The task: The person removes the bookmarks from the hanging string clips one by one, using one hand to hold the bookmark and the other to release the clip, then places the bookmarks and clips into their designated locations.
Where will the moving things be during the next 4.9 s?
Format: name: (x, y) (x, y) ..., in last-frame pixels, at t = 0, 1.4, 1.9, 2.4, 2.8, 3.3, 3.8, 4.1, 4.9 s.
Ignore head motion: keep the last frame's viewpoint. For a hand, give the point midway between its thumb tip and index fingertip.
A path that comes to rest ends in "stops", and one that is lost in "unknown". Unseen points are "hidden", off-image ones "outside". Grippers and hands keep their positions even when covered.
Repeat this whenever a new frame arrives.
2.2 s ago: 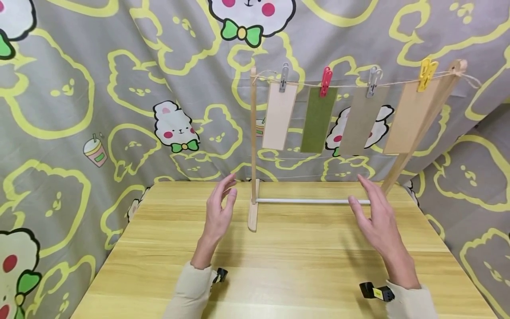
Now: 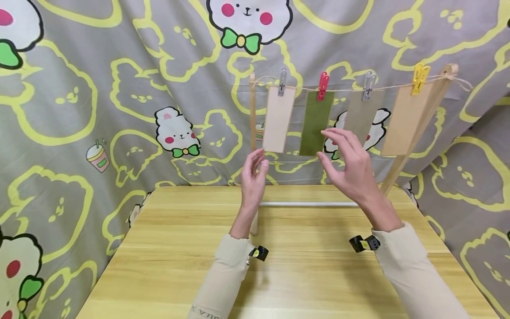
white paper bookmark: (278, 120) (278, 126) (279, 126) (277, 127) (277, 127) (278, 127) (278, 127) (277, 128) (276, 135)
gray plastic clothespin: (282, 82) (282, 82) (282, 82) (282, 85) (281, 86) (282, 86) (285, 80) (286, 75) (297, 80)
right hand: (323, 143) (292, 78) (283, 69) (282, 67) (279, 71) (281, 69) (287, 63) (288, 57) (304, 69)

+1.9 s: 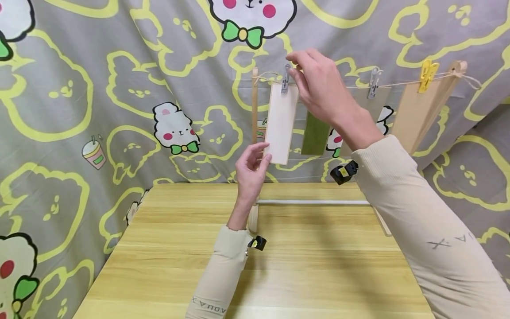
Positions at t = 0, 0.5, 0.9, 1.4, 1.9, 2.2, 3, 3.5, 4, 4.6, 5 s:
white paper bookmark: (281, 123) (279, 124) (279, 125) (280, 124) (280, 124) (280, 125) (279, 133) (278, 139) (278, 147) (270, 154) (262, 159)
gray plastic clothespin: (286, 80) (286, 81) (285, 82) (285, 82) (289, 76) (290, 71) (302, 76) (313, 94) (321, 118) (320, 143) (321, 160)
left hand: (269, 150) (267, 150) (265, 150) (267, 149) (267, 150) (266, 151) (265, 159) (265, 165) (264, 173) (257, 180) (251, 185)
right hand: (288, 64) (286, 62) (284, 66) (285, 64) (292, 57) (293, 51) (310, 64) (325, 84) (334, 109) (330, 141) (330, 158)

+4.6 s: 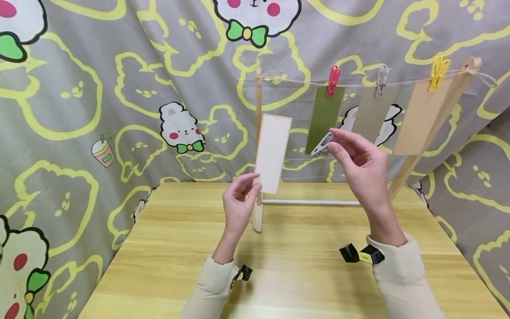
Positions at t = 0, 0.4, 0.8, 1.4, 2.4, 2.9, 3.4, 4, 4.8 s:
white paper bookmark: (273, 154) (265, 159) (262, 164) (249, 168) (237, 185) (237, 192) (232, 197) (232, 203) (234, 214)
gray plastic clothespin: (323, 144) (324, 161) (324, 172) (324, 179) (310, 189) (305, 195) (298, 199) (286, 207) (277, 218)
left hand: (259, 180) (253, 185) (250, 189) (239, 195) (228, 208) (227, 214) (222, 217) (222, 221) (225, 228)
right hand: (333, 141) (333, 159) (334, 170) (333, 177) (314, 186) (307, 190) (299, 196) (288, 205) (277, 211)

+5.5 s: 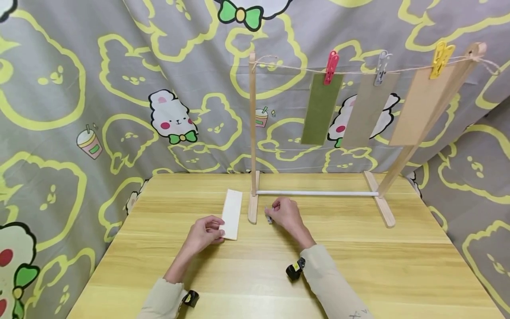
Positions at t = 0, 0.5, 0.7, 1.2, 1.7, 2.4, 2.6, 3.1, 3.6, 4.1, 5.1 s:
left hand: (224, 231) (226, 232) (225, 230) (223, 229) (222, 226) (228, 208) (230, 206) (234, 199) (235, 197) (237, 196) (256, 185)
right hand: (269, 211) (269, 211) (269, 211) (269, 212) (272, 210) (280, 201) (282, 200) (291, 193) (297, 189) (302, 187) (321, 175)

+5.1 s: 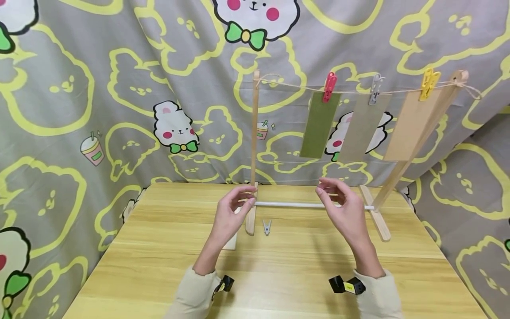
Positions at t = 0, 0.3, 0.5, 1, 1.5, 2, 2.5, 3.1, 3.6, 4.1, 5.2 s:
left hand: (255, 195) (264, 191) (269, 187) (282, 175) (291, 165) (301, 159) (304, 155) (308, 154) (307, 155) (303, 154) (301, 155)
right hand: (319, 187) (326, 183) (331, 177) (342, 163) (345, 149) (344, 134) (346, 116) (350, 100) (349, 86) (344, 74) (332, 71)

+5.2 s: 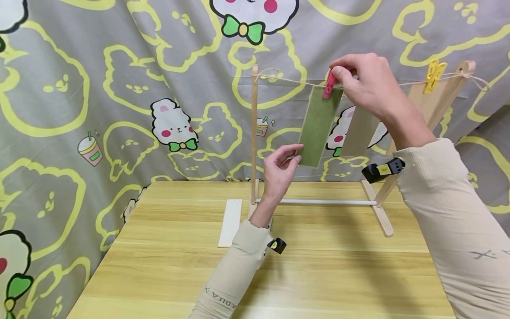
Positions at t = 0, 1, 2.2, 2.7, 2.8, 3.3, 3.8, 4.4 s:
green paper bookmark: (320, 127) (317, 128) (311, 148) (302, 155) (298, 158) (290, 162) (282, 168) (270, 173)
red plastic clothespin: (330, 83) (335, 70) (353, 92) (349, 110) (348, 115) (345, 137) (342, 152) (333, 168)
left hand: (302, 152) (302, 154) (296, 171) (289, 179) (286, 180) (278, 185) (271, 191) (259, 197)
right hand: (333, 64) (342, 51) (361, 78) (357, 100) (356, 105) (353, 130) (349, 147) (341, 164)

